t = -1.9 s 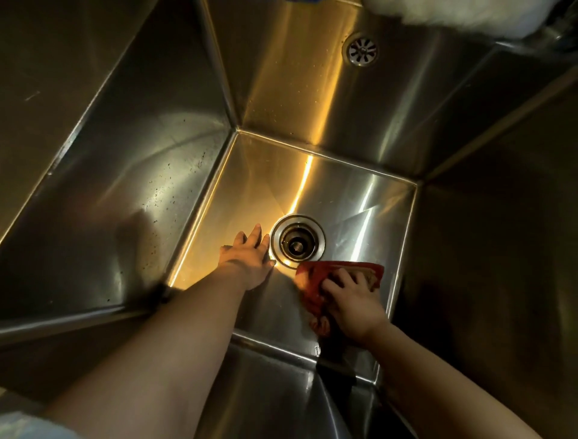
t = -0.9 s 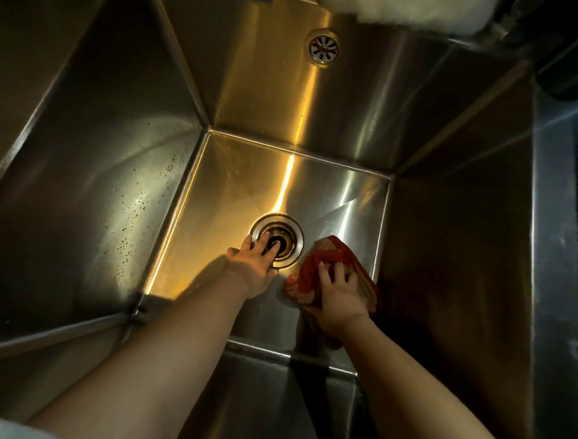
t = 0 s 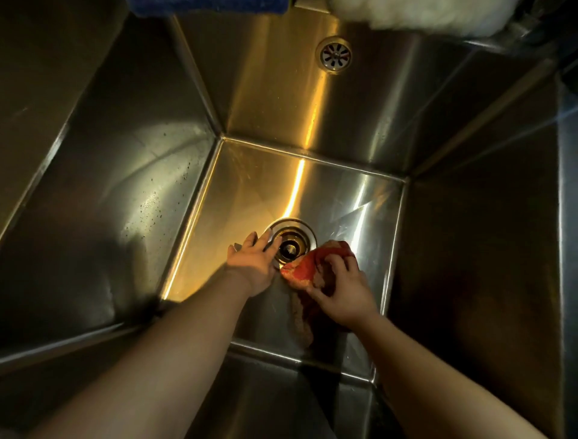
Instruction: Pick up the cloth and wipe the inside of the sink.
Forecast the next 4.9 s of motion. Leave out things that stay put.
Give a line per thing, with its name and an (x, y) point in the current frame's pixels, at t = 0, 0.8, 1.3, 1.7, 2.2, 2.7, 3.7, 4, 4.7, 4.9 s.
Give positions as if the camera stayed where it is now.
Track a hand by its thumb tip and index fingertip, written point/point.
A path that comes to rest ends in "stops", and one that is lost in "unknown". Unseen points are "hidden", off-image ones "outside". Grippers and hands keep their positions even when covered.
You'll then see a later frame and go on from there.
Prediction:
red and tan cloth: (316, 279) (328, 289) (267, 235) (245, 225) (243, 243) (231, 225) (212, 279) (214, 277) (242, 252) (235, 249)
left hand: (276, 263)/(281, 232) (329, 302)/(344, 250) (252, 235)/(275, 199) (270, 243)/(268, 210) (270, 263)/(269, 225) (235, 246)/(251, 216) (218, 307)/(239, 257) (217, 294)/(240, 251) (231, 245)/(231, 217) (207, 254)/(209, 223)
right hand: (309, 283)/(324, 256) (362, 258)/(359, 235) (338, 254)/(339, 231) (327, 262)/(340, 230) (322, 261)/(333, 233) (320, 263)/(332, 236) (305, 265)/(313, 235) (321, 266)/(329, 237) (283, 265)/(288, 233) (232, 265)/(237, 227)

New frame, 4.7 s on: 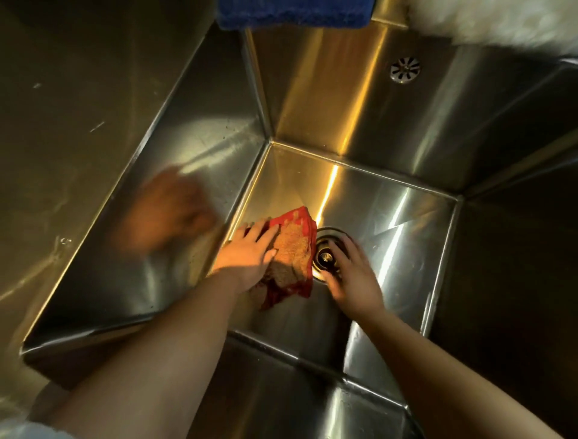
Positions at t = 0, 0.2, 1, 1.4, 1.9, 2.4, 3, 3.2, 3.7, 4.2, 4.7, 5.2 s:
red and tan cloth: (284, 256) (277, 253) (291, 290) (299, 305) (321, 321) (317, 319) (361, 333) (370, 333) (389, 300) (373, 323) (323, 303) (335, 306)
left hand: (274, 248)/(276, 220) (250, 254)/(255, 224) (257, 297)/(262, 246) (259, 282)/(263, 246) (264, 282)/(269, 250) (259, 275)/(268, 250) (271, 274)/(279, 246) (286, 279)/(290, 249) (300, 293)/(312, 261) (294, 290)/(307, 258) (281, 266)/(287, 238) (334, 328)/(349, 281)
right hand: (323, 273)/(331, 242) (274, 268)/(281, 231) (281, 325)/(280, 279) (287, 341)/(284, 303) (317, 360)/(303, 328) (308, 345)/(294, 328) (353, 368)/(339, 345) (363, 368)/(348, 341) (369, 308)/(378, 277) (353, 325)/(352, 298) (341, 287)/(344, 265) (373, 298)/(378, 271)

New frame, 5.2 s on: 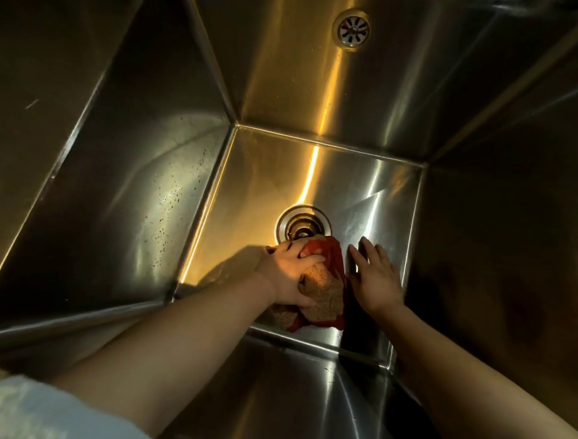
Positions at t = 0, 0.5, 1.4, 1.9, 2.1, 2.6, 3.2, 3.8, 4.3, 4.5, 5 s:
red and tan cloth: (312, 281) (294, 257) (243, 228) (230, 245) (232, 249) (222, 282) (258, 308) (273, 308) (265, 282) (224, 243) (240, 251)
left hand: (312, 302)/(324, 255) (290, 262)/(296, 235) (251, 248)/(263, 224) (233, 272)/(249, 261) (251, 272)/(254, 244) (213, 300)/(231, 279) (267, 321)/(278, 296) (290, 326)/(292, 310) (282, 297)/(299, 286) (242, 239)/(245, 222) (259, 254)/(272, 241)
right hand: (349, 269)/(352, 243) (349, 269)/(351, 243) (341, 273)/(350, 243) (342, 273)/(350, 243) (341, 273)/(350, 242) (340, 273)/(350, 244) (359, 272)/(368, 244) (369, 276)/(368, 244) (361, 272)/(367, 244) stops

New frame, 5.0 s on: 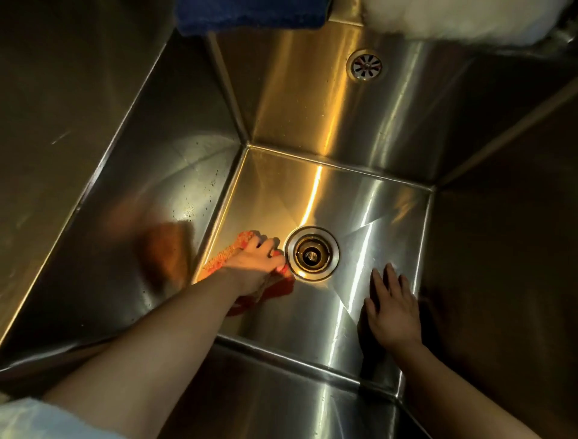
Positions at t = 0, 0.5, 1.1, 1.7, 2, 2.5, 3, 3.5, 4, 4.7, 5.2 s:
red and tan cloth: (248, 272) (245, 229) (240, 174) (215, 219) (201, 249) (228, 223) (305, 220) (302, 226) (336, 241) (405, 247) (408, 224)
left hand: (268, 275)/(280, 262) (264, 260)/(271, 215) (252, 193)/(270, 181) (232, 233)/(236, 223) (218, 265)/(225, 248) (250, 239)/(257, 230) (310, 245)/(315, 211) (277, 248)/(272, 214) (303, 278)/(314, 244) (307, 271)/(310, 240) (301, 267)/(302, 230)
right hand: (368, 297)/(376, 267) (367, 296)/(375, 266) (367, 296)/(376, 266) (365, 296)/(375, 266) (366, 297)/(376, 267) (365, 296)/(376, 267) (358, 282)/(370, 256) (282, 255)/(284, 217) (335, 266)/(328, 239) (379, 269)/(381, 235) (376, 238)/(376, 227)

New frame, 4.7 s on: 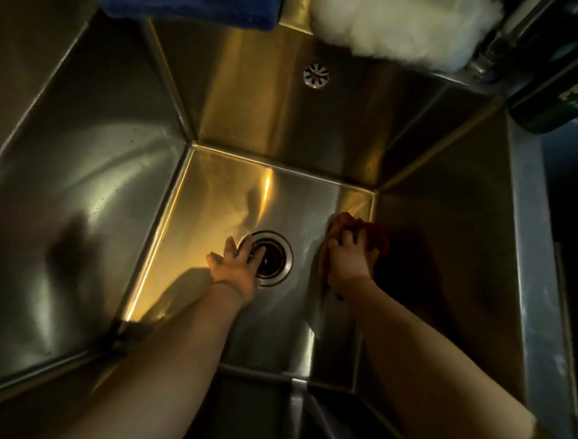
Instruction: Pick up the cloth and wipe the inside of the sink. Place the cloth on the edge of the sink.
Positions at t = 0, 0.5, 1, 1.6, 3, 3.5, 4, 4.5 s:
red and tan cloth: (353, 248) (356, 226) (355, 281) (345, 293) (268, 306) (269, 307) (261, 279) (109, 222)
left hand: (260, 277)/(263, 244) (254, 273)/(255, 235) (244, 296)/(249, 254) (245, 294)/(250, 251) (248, 296)/(255, 274) (255, 270)/(237, 247) (246, 211)/(240, 186) (79, 66)/(95, 32)
right hand: (331, 270)/(331, 237) (327, 240)/(327, 230) (340, 309)/(333, 289) (326, 314)/(322, 287) (265, 335)/(263, 288) (274, 345)/(275, 281) (254, 342)/(273, 249) (83, 319)/(158, 153)

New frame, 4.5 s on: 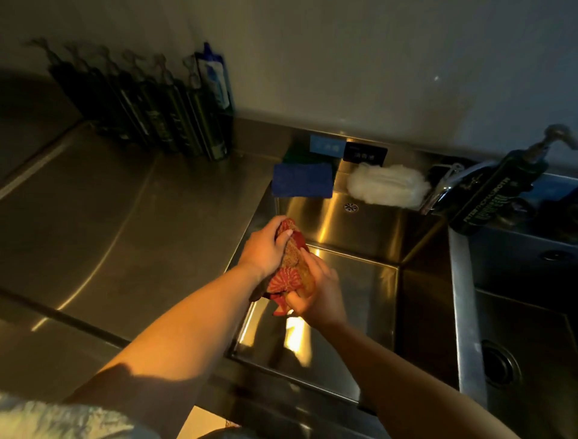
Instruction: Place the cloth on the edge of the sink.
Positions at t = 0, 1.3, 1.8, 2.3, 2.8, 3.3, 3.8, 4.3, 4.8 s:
red and tan cloth: (289, 268) (238, 216) (244, 206) (222, 248) (195, 297) (207, 271) (204, 281) (200, 357) (199, 353)
left hand: (289, 229)/(288, 218) (241, 213)/(240, 194) (244, 202)/(246, 186) (218, 245)/(226, 225) (188, 298)/(199, 270) (206, 268)/(214, 245) (205, 273)/(213, 251) (201, 330)/(211, 302) (193, 338)/(206, 307)
right hand: (286, 293)/(301, 248) (236, 231)/(245, 206) (234, 230)/(246, 199) (216, 256)/(222, 244) (186, 318)/(187, 299) (205, 282)/(208, 263) (209, 288)/(204, 278) (190, 325)/(197, 310) (191, 347)/(206, 317)

